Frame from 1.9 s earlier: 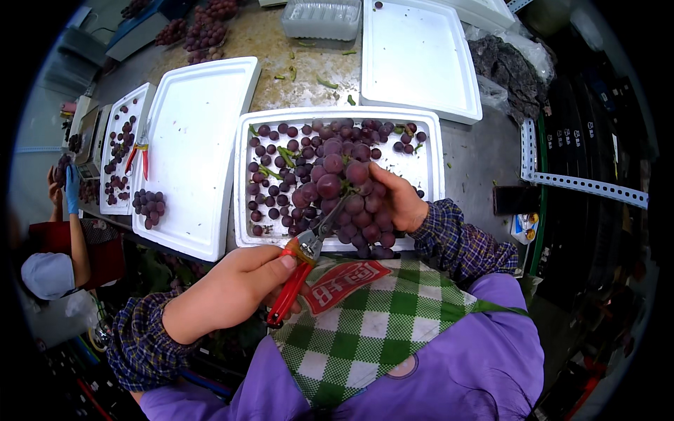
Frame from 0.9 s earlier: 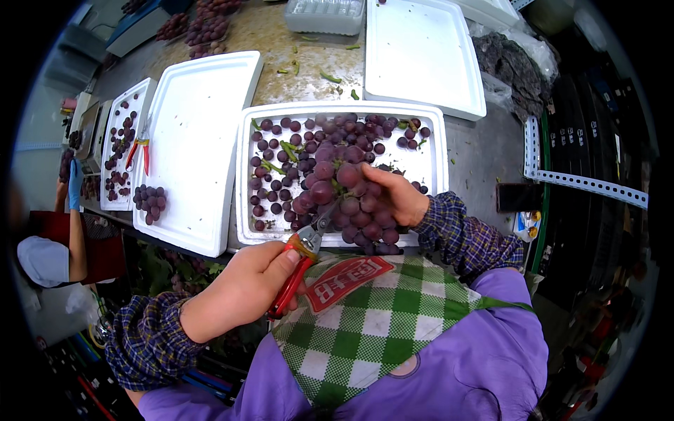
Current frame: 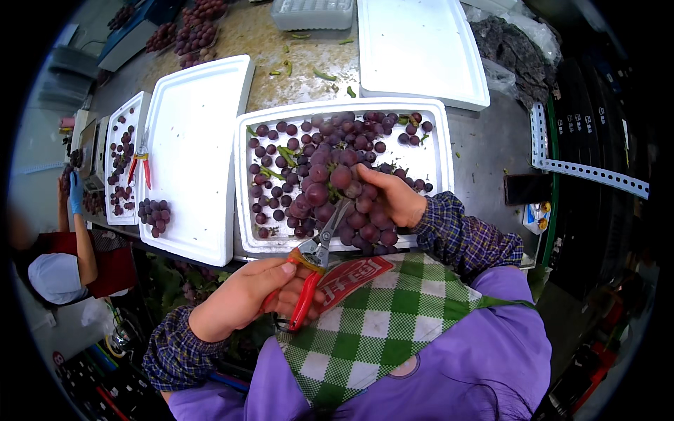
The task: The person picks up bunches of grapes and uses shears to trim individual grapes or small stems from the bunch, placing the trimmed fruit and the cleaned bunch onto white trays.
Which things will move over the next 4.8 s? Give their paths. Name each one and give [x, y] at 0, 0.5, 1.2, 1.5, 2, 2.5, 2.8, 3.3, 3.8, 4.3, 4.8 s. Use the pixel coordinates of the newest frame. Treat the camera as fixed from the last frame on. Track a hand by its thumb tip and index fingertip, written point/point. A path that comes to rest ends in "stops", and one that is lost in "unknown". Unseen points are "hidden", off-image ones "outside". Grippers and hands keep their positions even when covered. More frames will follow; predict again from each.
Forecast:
bunch of purple grapes: [345, 198] [342, 200] [344, 200] [344, 199] [345, 201] [345, 202] [343, 204] [341, 208] [337, 244] stops
red-handled pruning shears: [312, 259] [314, 256] [313, 255] [309, 260] [302, 260] [312, 255] [317, 255] [236, 236] [241, 261] [255, 260] [256, 259]
left hand: [290, 261]/[317, 275] [294, 256]/[320, 274] [292, 258]/[321, 271] [288, 264]/[317, 277] [279, 260]/[308, 277] [287, 253]/[317, 273] [294, 252]/[321, 268] [236, 251]/[234, 234] [229, 282]/[216, 261] [239, 281]/[223, 266] [252, 275]/[231, 272]
right hand: [360, 162]/[332, 182] [356, 167]/[335, 190] [358, 165]/[331, 186] [360, 166]/[332, 189] [361, 165]/[334, 186] [359, 170]/[334, 189] [358, 168]/[337, 183] [353, 188]/[328, 183] [335, 236]/[318, 216] stops

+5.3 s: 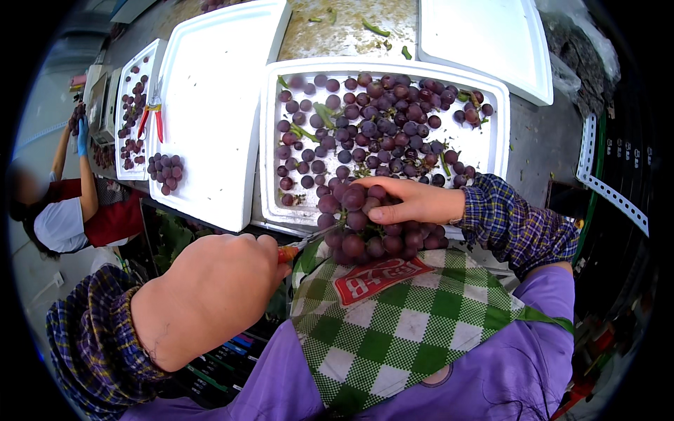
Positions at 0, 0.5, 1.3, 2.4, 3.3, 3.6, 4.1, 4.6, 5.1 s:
bunch of purple grapes: [373, 224] [375, 222] [376, 218] [380, 213] [381, 212] [380, 213] [382, 217] stops
red-handled pruning shears: [284, 254] [285, 255] [299, 244] [299, 233] [296, 232] [285, 226] [279, 202] [281, 195] [284, 192]
left hand: [280, 277]/[253, 271] [282, 275]/[258, 268] [296, 261]/[270, 262] [279, 256]/[271, 217] [275, 253]/[276, 214] [265, 251]/[267, 209] [262, 216]/[275, 178] [248, 204]/[280, 164] [260, 203]/[283, 171]
right hand: [371, 217]/[354, 188] [374, 209]/[355, 187] [376, 202]/[357, 187] [384, 192]/[364, 180] [383, 191]/[364, 179] [381, 193]/[362, 179] [382, 198]/[363, 183] stops

